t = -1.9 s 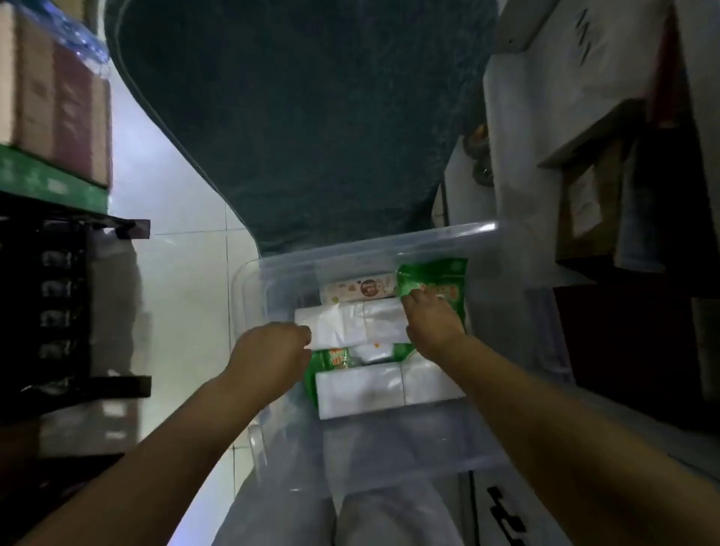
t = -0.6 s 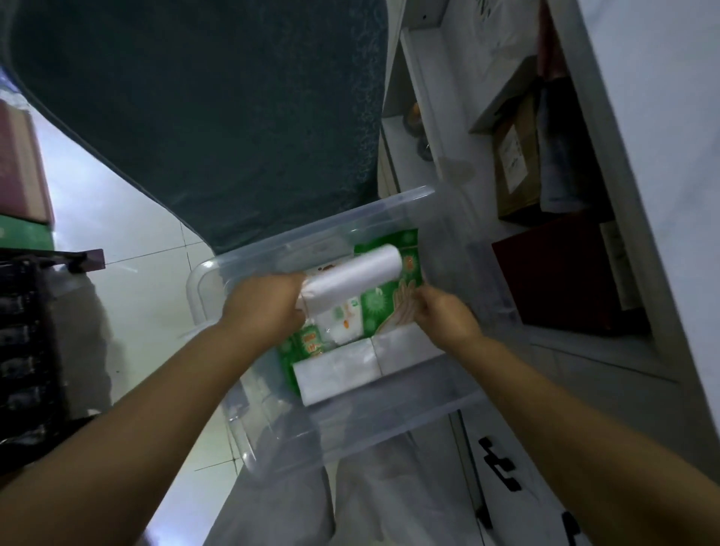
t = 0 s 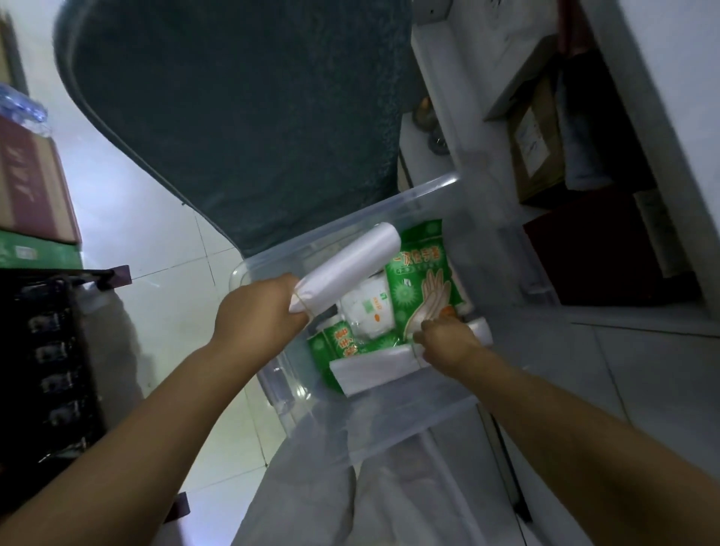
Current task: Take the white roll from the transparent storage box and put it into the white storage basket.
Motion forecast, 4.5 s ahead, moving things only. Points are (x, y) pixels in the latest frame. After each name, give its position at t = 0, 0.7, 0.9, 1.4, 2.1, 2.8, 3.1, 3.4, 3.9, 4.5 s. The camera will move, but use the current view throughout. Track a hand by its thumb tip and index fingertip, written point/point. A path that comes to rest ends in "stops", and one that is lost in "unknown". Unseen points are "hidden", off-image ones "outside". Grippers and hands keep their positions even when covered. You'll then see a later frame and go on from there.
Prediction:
white bag roll with rubber band: (316, 290) (538, 224) outside outside outside outside stops
white bag roll with rubber band: (409, 358) outside outside outside outside outside outside outside outside outside
left hand: (310, 305)/(303, 293) (539, 275)/(515, 276) outside outside outside outside outside outside outside outside
right hand: (430, 344)/(420, 333) outside outside outside outside outside outside outside outside outside

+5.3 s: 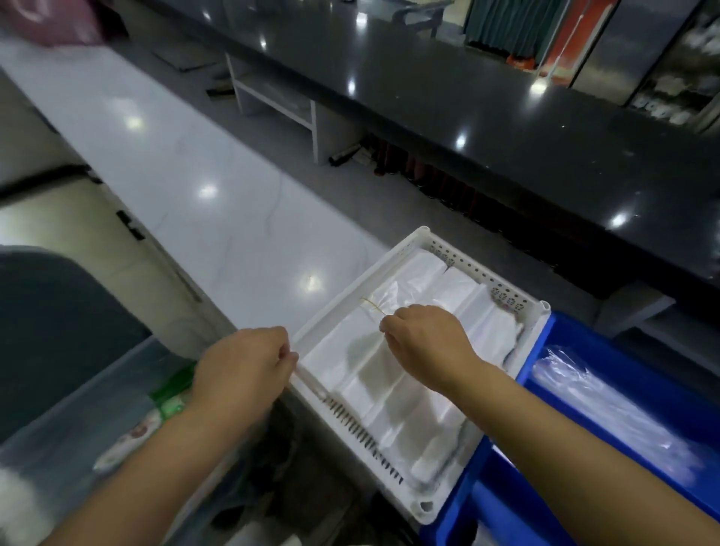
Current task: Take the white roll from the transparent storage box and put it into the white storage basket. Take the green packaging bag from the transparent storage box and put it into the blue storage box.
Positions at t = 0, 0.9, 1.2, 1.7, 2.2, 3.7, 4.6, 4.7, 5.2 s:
green disposable glove packs: hidden (163, 415) (163, 415) (179, 410) (169, 428) outside (104, 285) (167, 292) (582, 445)
left hand: (296, 345)/(281, 360) outside outside (40, 471)/(44, 477) (47, 479)/(53, 486) outside (30, 269)/(57, 278) (103, 270)/(133, 279) (566, 330)/(565, 335)
right hand: (399, 328)/(390, 332) (119, 429)/(128, 426) (163, 422)/(176, 427) (189, 413)/(210, 402) (170, 434)/(200, 412) outside (126, 307)/(128, 316) (174, 321)/(198, 322) (615, 517)/(631, 514)

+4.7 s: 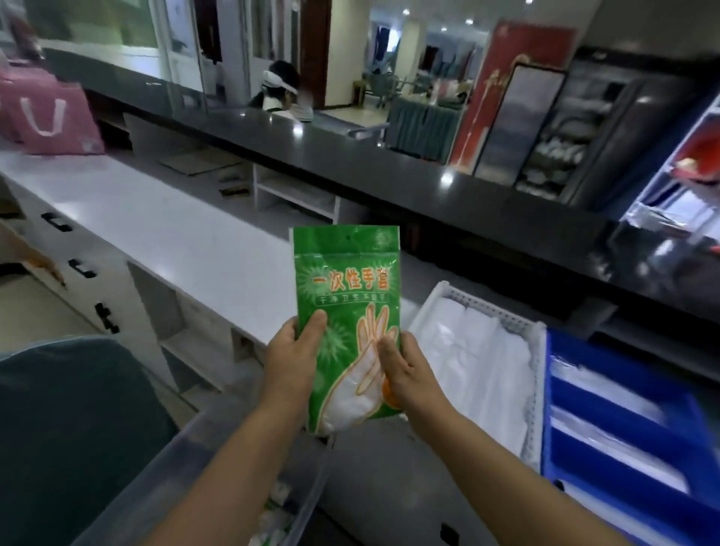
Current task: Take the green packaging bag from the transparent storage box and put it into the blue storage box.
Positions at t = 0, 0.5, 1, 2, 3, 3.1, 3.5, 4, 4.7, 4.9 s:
green disposable glove packs: (349, 326) (608, 371) outside (670, 337) (612, 363) (622, 354) (610, 358) stops
clear plastic glove bundle: (608, 391) (608, 391) (608, 391) (623, 386) (637, 406) (637, 392) (626, 388) (637, 386) (642, 380) (640, 387)
left hand: (323, 312)/(331, 319) (588, 306)/(588, 309) (631, 367)/(625, 359) (594, 391)/(607, 380) (617, 396)/(616, 396) (619, 383)/(617, 380) (591, 367)/(594, 364) (613, 383)/(615, 364) (598, 362)/(603, 361) (589, 359)/(602, 368)
right hand: (378, 338)/(374, 344) (640, 404)/(646, 398) outside (714, 369)/outside (645, 355)/(647, 331) (660, 359)/(651, 345) (661, 400)/(649, 390) (654, 393)/(651, 372) (658, 383)/(660, 385) (655, 391)/(649, 394)

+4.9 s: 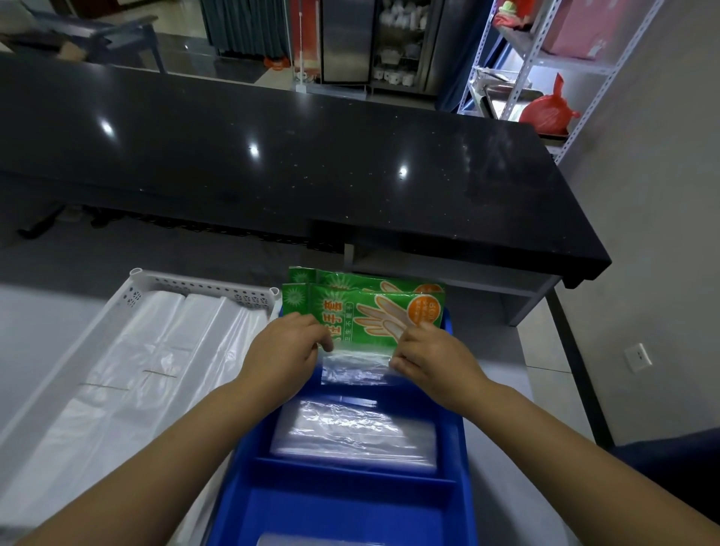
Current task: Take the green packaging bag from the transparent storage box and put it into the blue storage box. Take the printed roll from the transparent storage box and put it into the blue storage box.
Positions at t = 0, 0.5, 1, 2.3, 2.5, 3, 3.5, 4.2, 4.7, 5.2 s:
clear plastic glove bundle: (358, 367) (361, 357) (359, 360) (351, 352) (330, 350) (331, 354) (359, 361) stops
left hand: (309, 339)/(329, 344) (345, 356)/(347, 333) (322, 352)/(326, 343) (279, 294)/(283, 269) (261, 325)/(268, 307) (201, 398)/(205, 378) outside outside outside outside
right hand: (388, 355)/(392, 354) (378, 359)/(378, 332) (399, 375)/(399, 359) (391, 334)/(395, 320) (360, 363)/(352, 335) (367, 373)/(348, 347) outside outside outside outside

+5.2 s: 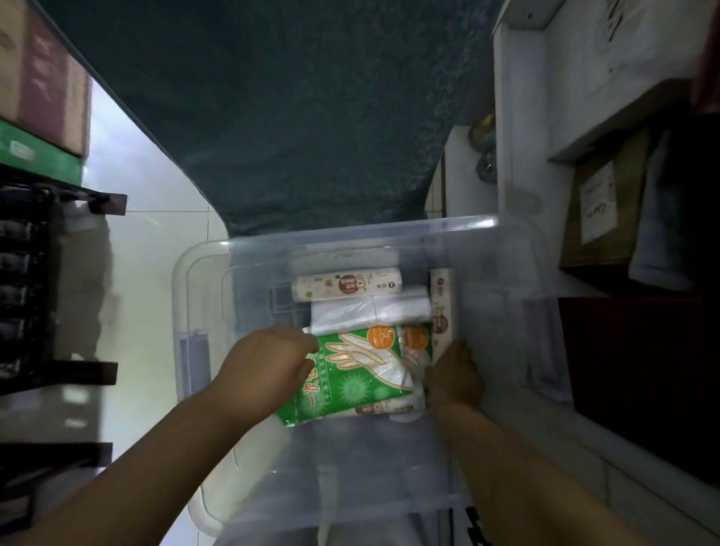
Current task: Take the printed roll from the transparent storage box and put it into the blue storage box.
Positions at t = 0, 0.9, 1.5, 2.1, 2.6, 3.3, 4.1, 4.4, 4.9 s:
printed roll: (443, 317) (318, 361) (250, 315) (274, 334) outside hidden outside stops
printed roll: (348, 284) (348, 284) (353, 294) (467, 393) hidden hidden hidden hidden hidden
left hand: (311, 360)/(318, 349) (259, 389)/(276, 346) (197, 381)/(188, 331) (214, 413)/(205, 345) unknown
right hand: (432, 363)/(461, 343) (344, 386)/(340, 345) (369, 318)/(363, 281) (457, 456)/(499, 436) unknown

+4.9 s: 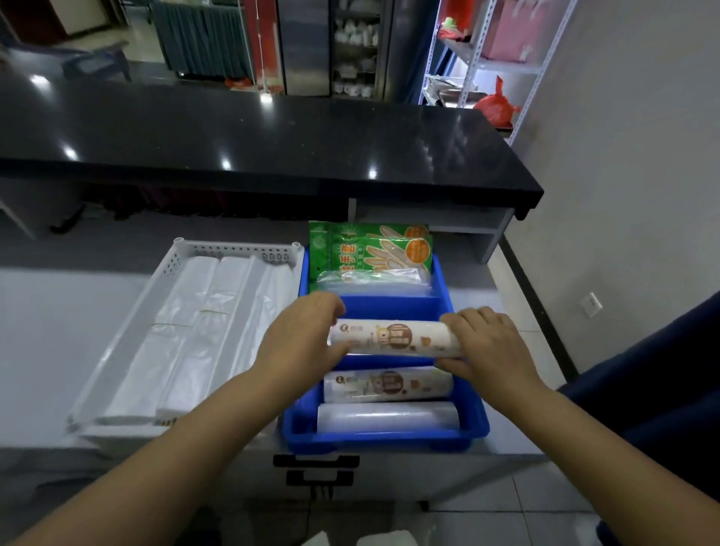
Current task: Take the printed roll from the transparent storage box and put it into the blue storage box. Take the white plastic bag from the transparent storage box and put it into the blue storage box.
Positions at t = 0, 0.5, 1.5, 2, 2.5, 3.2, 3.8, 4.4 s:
printed roll: (394, 337) (411, 329) (383, 410) (388, 422) (388, 422) hidden hidden hidden
plain translucent bag roll: (388, 418) (392, 417) (265, 319) (333, 321) (385, 385) (414, 392) hidden hidden
left hand: (353, 342)/(346, 310) (339, 423)/(339, 397) (212, 246)/(232, 249) (284, 267)/(290, 266) (305, 290)/(313, 288) (181, 421)/(196, 410) outside outside
right hand: (434, 366)/(442, 327) (434, 364)/(453, 332) (419, 418)/(420, 381) (414, 371)/(419, 327) (406, 407)/(399, 367) (323, 408)/(306, 394) outside outside

